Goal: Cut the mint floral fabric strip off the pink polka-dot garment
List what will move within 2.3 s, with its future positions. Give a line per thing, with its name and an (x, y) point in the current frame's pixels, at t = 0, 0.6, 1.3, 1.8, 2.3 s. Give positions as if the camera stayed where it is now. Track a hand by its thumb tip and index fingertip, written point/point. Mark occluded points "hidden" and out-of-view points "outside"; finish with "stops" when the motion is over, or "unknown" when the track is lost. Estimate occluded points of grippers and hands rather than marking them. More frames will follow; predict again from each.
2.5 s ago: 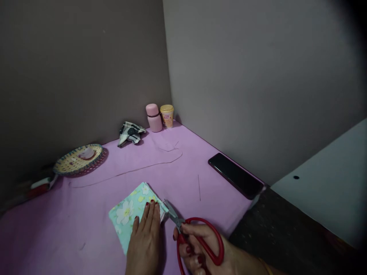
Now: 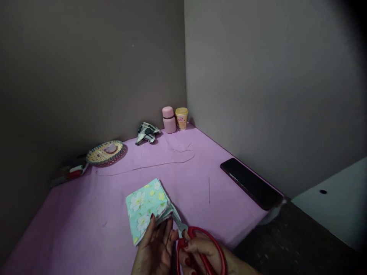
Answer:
red-handled scissors: (189, 240) (188, 233) (183, 232) (182, 234) (182, 237)
left hand: (159, 217)/(163, 215) (169, 208)/(172, 208) unknown
right hand: (185, 245)/(188, 259) (185, 249)/(171, 239) (184, 222)/(173, 248) unknown

